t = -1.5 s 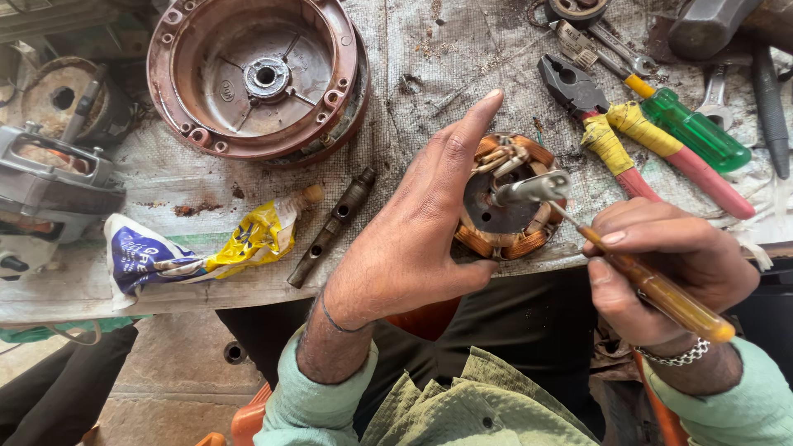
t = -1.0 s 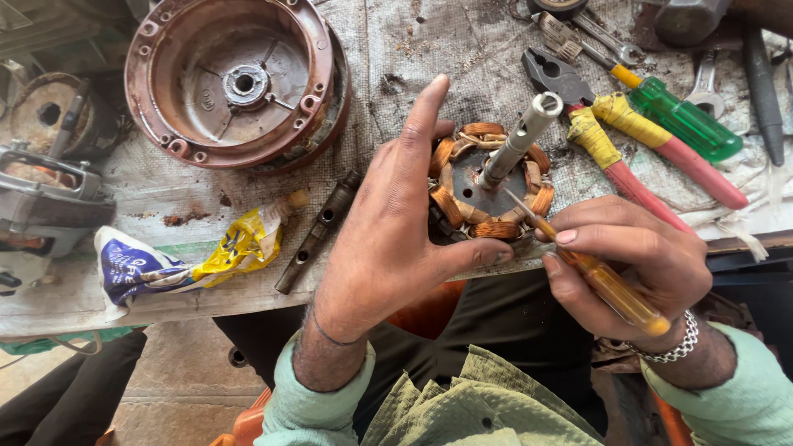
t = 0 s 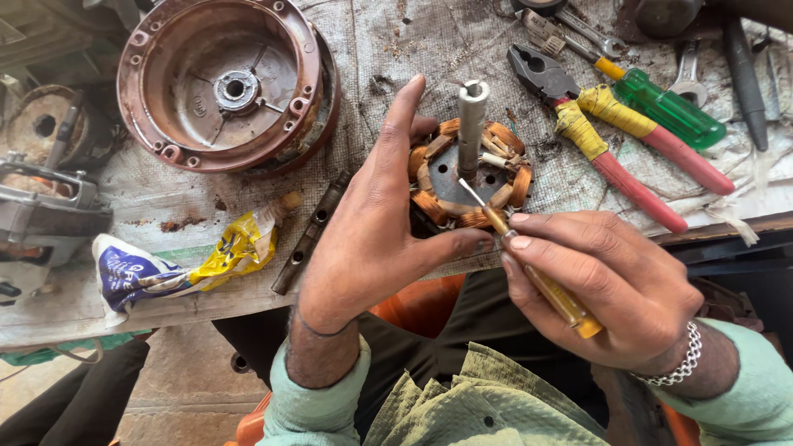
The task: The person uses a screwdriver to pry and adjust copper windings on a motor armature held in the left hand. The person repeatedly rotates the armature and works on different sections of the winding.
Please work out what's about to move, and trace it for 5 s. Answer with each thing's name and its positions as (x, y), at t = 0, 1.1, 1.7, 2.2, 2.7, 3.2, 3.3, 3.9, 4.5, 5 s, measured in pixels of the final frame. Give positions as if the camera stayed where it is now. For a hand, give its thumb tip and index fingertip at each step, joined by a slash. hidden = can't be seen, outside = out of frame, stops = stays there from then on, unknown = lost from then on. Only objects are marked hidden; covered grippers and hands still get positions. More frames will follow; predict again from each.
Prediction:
copper-wound motor armature with shaft: (468, 172) (490, 174) stops
amber-handled screwdriver: (530, 260) (516, 223) (517, 229) (513, 226) (507, 223) (514, 221) (513, 221) (509, 231) (519, 222) (513, 227)
left hand: (491, 246)/(407, 74) (515, 255)/(429, 127) (503, 250)/(432, 126) (505, 243)/(437, 134) (502, 239)/(436, 112) (502, 243)/(439, 116) (504, 243)/(441, 117) (497, 243)/(437, 115) (504, 247)/(436, 113) (502, 248)/(439, 116)
right hand: (503, 259)/(522, 232) (493, 235)/(507, 206) (502, 239)/(514, 218) (495, 228)/(507, 211) (494, 230)/(503, 213) (498, 226)/(505, 205) (495, 223)/(502, 202) (491, 233)/(499, 212) (498, 235)/(508, 209) (495, 231)/(500, 209)

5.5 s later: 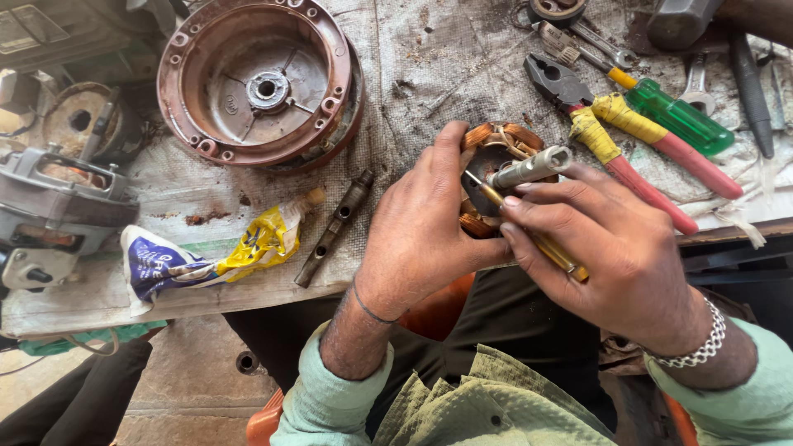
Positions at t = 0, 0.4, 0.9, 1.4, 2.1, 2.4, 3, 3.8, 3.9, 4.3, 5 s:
copper-wound motor armature with shaft: (502, 177) (501, 177) (504, 177) (507, 176) (499, 179) (505, 177) (516, 169) stops
amber-handled screwdriver: (525, 225) (522, 232) (521, 230) (524, 223) (620, 274) (627, 212) (586, 179) (580, 170) (579, 167) (584, 172) (574, 166)
left hand: (511, 243)/(452, 121) (506, 243)/(452, 120) (511, 242)/(453, 118) (509, 243)/(456, 121) (480, 247)/(439, 102) (509, 270)/(438, 106) (558, 247)/(451, 92) (556, 231)/(471, 124) (558, 229)/(471, 118) stops
right hand: (508, 231)/(512, 205) (505, 236)/(513, 214) (508, 234)/(513, 212) (512, 232)/(515, 202) (592, 267)/(603, 237) (600, 208)/(613, 181) (564, 179)/(570, 155) (559, 173)/(567, 150) (553, 168)/(563, 145) (564, 181)/(571, 149) (560, 194)/(550, 149)

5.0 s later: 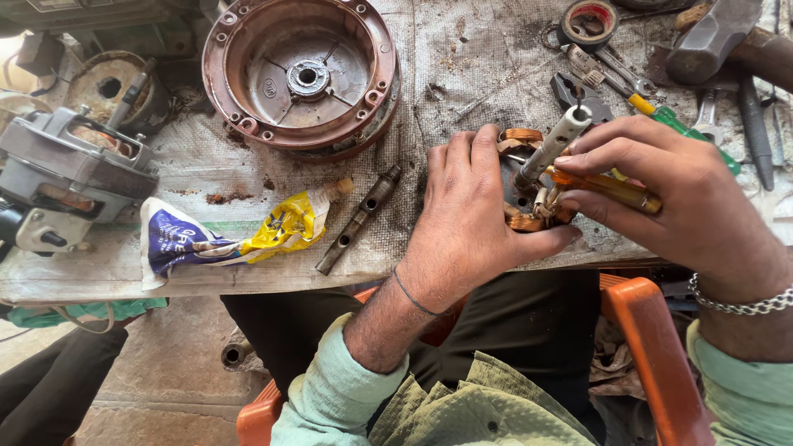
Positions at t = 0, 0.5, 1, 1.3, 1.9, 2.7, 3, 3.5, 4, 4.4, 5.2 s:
amber-handled screwdriver: (586, 183) (587, 171) (589, 181) (594, 181) (598, 187) (594, 193) (594, 193) (598, 185) (607, 193) (587, 199) (597, 175)
left hand: (568, 241)/(487, 127) (562, 242)/(489, 125) (565, 236)/(490, 122) (561, 244)/(497, 126) (561, 241)/(494, 120) (566, 238)/(500, 121) (567, 242)/(500, 121) (560, 242)/(495, 114) (516, 256)/(482, 106) (558, 246)/(485, 97) (558, 242)/(513, 118)
right hand: (570, 209)/(565, 165) (563, 179)/(570, 157) (571, 201)/(574, 168) (569, 193)/(590, 177) (580, 201)/(585, 167) (576, 198)/(585, 172) (573, 200)/(585, 180) (568, 189)/(584, 170) (578, 199)/(582, 171) (565, 200)/(574, 173) (568, 176)/(581, 158)

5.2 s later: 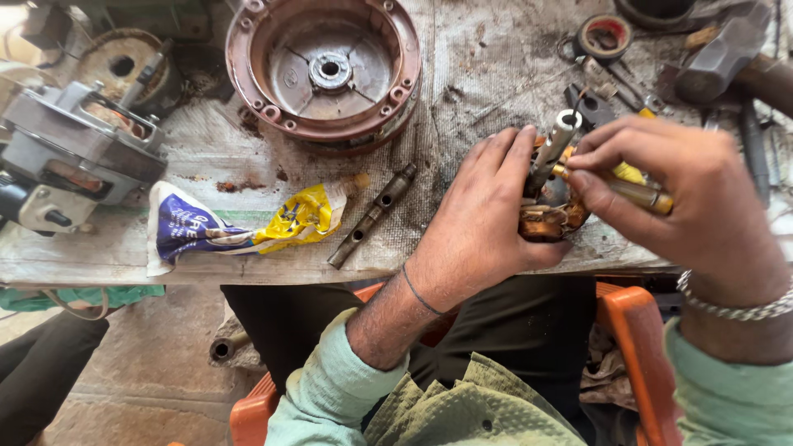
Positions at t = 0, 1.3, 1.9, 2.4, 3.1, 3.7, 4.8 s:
amber-handled screwdriver: (603, 185) (618, 201) (615, 201) (618, 204) (623, 190) (625, 203) (612, 198)
left hand: (560, 249)/(523, 125) (587, 259)/(510, 158) (583, 254)/(501, 152) (578, 258)/(507, 149) (578, 258)/(507, 157) (581, 256)/(509, 149) (533, 265)/(511, 108)
right hand: (575, 184)/(588, 167) (600, 194)/(610, 188) (594, 204)/(608, 184) (596, 207)/(609, 185) (597, 188)/(607, 171) (601, 195)/(611, 182) (592, 198)/(599, 177)

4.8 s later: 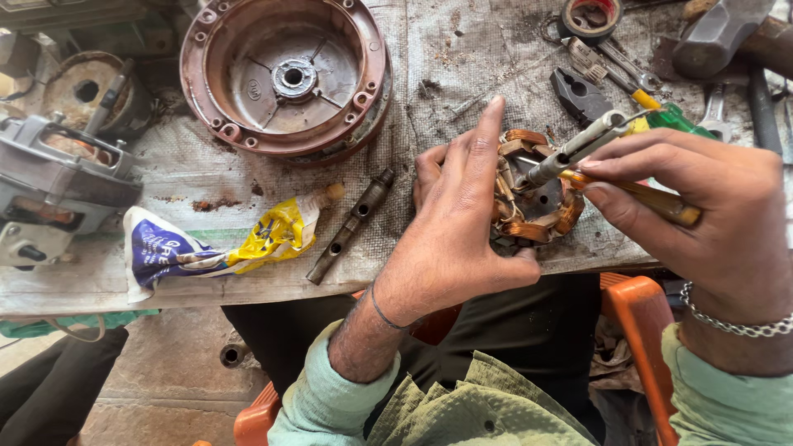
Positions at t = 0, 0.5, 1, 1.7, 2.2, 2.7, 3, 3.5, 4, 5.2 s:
copper-wound motor armature with shaft: (533, 183) (530, 180) (533, 181) (538, 181) (532, 179) (538, 181) (533, 181) (535, 185) (533, 185) (516, 189)
amber-handled screwdriver: (608, 188) (594, 197) (597, 188) (615, 187) (593, 198) (615, 187) (604, 196) (609, 192) (599, 203) (565, 239)
left hand: (530, 262)/(495, 100) (577, 267)/(479, 142) (562, 247)/(491, 140) (566, 248)/(493, 124) (562, 245)/(489, 133) (562, 248)/(492, 124) (555, 251)/(492, 124) (554, 251)/(494, 125) (551, 253)/(495, 123) (532, 250)/(487, 118)
right hand: (587, 190)/(593, 167) (574, 195)/(587, 175) (577, 187)/(593, 172) (597, 183)/(608, 163) (574, 195)/(588, 175) (592, 182)/(606, 162) (579, 199)/(598, 176) (586, 196)/(604, 175) (575, 206)/(592, 187) (544, 230)/(556, 210)

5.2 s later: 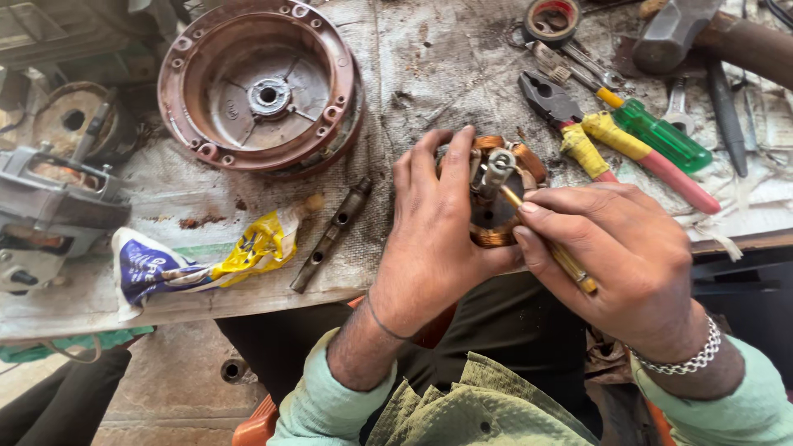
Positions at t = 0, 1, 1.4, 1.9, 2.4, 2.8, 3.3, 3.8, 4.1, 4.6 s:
copper-wound motor armature with shaft: (496, 190) (485, 190) (488, 190) (495, 192) (503, 180) (509, 177) (506, 179) stops
amber-handled screwdriver: (543, 235) (528, 209) (535, 219) (544, 212) (566, 183) (591, 159) (586, 162) (569, 172) (562, 177) (575, 174)
left hand: (517, 248)/(463, 122) (513, 255)/(470, 130) (511, 256)/(466, 130) (525, 255)/(480, 129) (548, 242)/(454, 102) (554, 225)/(437, 86) (543, 228)/(441, 88) (542, 233)/(442, 89) (542, 232)/(442, 94) (543, 240)/(460, 97)
right hand: (523, 228)/(531, 208) (506, 208)/(519, 190) (508, 219)/(518, 199) (514, 206)/(525, 182) (538, 182)/(539, 155) (567, 158)/(568, 137) (568, 175)/(563, 145) (550, 196)/(547, 151) (547, 204)/(538, 157) (543, 171)/(550, 152)

